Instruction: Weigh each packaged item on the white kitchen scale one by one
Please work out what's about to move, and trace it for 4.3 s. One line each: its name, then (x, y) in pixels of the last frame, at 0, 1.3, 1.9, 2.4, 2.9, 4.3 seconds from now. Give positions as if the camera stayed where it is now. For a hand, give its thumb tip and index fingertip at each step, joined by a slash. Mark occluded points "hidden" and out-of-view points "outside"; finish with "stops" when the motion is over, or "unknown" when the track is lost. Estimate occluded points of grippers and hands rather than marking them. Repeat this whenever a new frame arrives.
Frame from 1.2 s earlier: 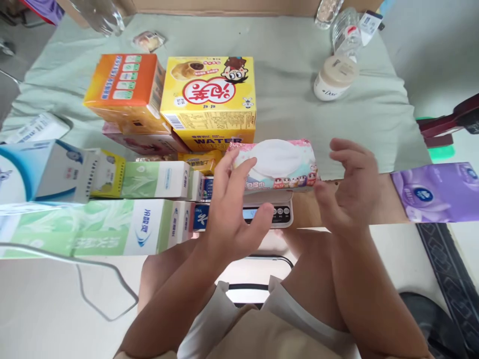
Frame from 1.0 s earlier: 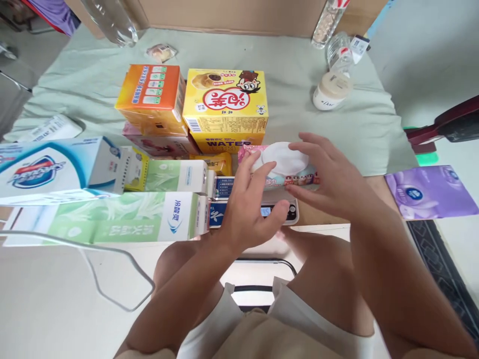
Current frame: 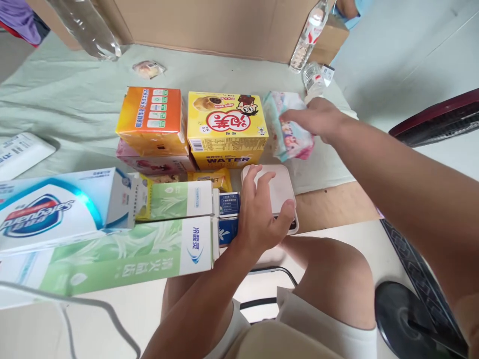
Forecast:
pink and blue wet wipes pack: (288, 126) (276, 130) stops
purple tissue pack: hidden hidden (285, 176) (289, 176) (289, 177) (288, 114)
left hand: (294, 202)/(275, 175) (347, 219)/(331, 193) (272, 192)/(255, 162) (259, 183)/(249, 157) (276, 188)/(270, 160) (305, 227)/(289, 179)

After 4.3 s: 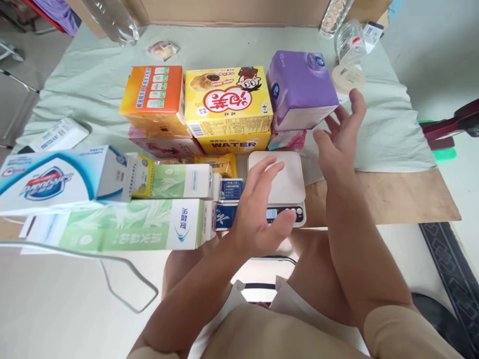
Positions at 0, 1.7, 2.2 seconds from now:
blue and white soap box: (64, 179) (235, 200) (282, 179)

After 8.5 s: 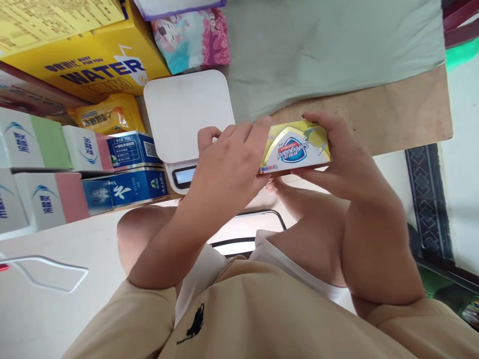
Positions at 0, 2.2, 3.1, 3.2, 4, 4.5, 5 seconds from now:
yellow soap box: (295, 147) (284, 154) stops
green toothpaste box: (15, 204) (199, 109) (147, 114) (147, 114) (289, 67) (306, 95) (295, 104)
right hand: (294, 174)/(297, 116) (217, 46)/(213, 64) outside/(236, 51) (213, 6)/(232, 79) unknown

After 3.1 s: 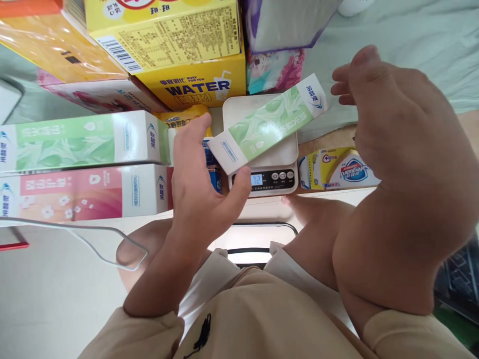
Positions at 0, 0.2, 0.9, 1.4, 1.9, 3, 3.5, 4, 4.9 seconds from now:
green toothpaste box: (268, 124) (268, 124) (393, 98) (375, 119) (358, 125) (325, 140) stops
pink toothpaste box: (75, 193) (75, 193) (75, 193) (75, 193) (75, 193) (75, 193) (120, 203) (233, 151) (270, 132)
left hand: (245, 171)/(221, 117) (252, 173)/(237, 125) (327, 146)/(320, 78) (391, 126)/(357, 96) (399, 115)/(346, 109) outside unknown
right hand: (365, 50)/(329, 80) (350, 52)/(326, 102) unknown

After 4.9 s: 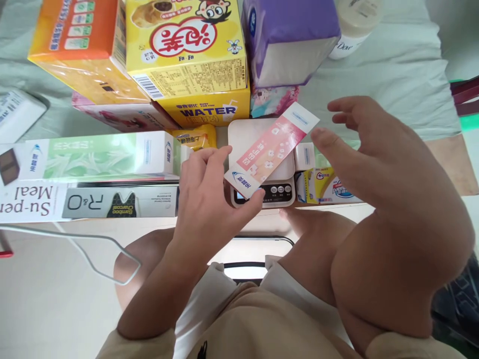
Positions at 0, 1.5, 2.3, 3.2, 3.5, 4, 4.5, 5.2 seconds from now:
pink toothpaste box: (271, 151) (332, 130) (310, 136) (389, 139) stops
green toothpaste box: (94, 157) (94, 157) (94, 157) (94, 166) (14, 162) (260, 140) (256, 146) (267, 142)
left hand: (250, 187)/(233, 150) (316, 166)/(323, 120) (303, 95)/(315, 90) outside/(10, 168) unknown

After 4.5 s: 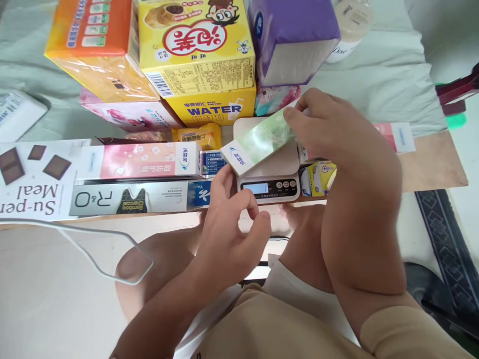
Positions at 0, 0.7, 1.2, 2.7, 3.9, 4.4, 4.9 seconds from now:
green toothpaste box: (263, 140) (279, 131) (277, 131) (377, 125) (377, 133) stops
R&O bamboo charcoal box: (129, 198) (129, 198) (129, 198) hidden (97, 233) (235, 160) (241, 152)
left hand: (256, 213)/(251, 227) (239, 180)/(254, 179) (255, 165)/(243, 131) (329, 125)/(333, 92) outside (159, 170)/(154, 200) (227, 142)/(225, 175)
right hand: (286, 111)/(297, 121) (340, 87)/(338, 99) (401, 80)/(387, 85) (466, 122)/(441, 106) (166, 237)/(137, 220) (261, 193)/(268, 168) (281, 220)/(281, 219)

